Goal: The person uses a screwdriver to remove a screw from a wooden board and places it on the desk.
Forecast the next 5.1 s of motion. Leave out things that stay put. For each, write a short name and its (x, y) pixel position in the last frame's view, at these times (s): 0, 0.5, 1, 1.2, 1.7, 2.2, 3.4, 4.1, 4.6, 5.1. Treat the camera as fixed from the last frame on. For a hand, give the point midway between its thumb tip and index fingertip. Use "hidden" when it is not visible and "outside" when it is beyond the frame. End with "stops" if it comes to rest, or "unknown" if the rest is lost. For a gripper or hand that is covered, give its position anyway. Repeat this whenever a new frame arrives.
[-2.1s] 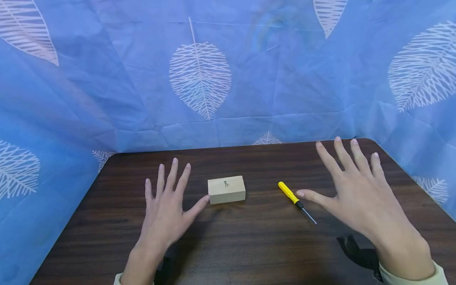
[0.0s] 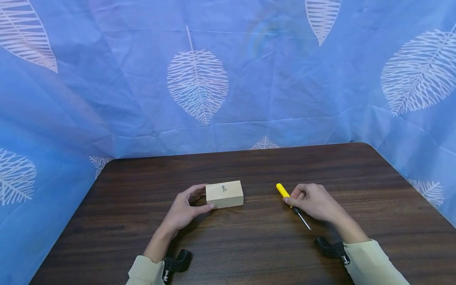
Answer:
yellow-handled screwdriver: (292, 204) (277, 168) (233, 159) (227, 160) (223, 164) stops
right hand: (293, 201) (281, 166) (239, 160) (233, 162) (229, 165) (226, 169) (221, 169) stops

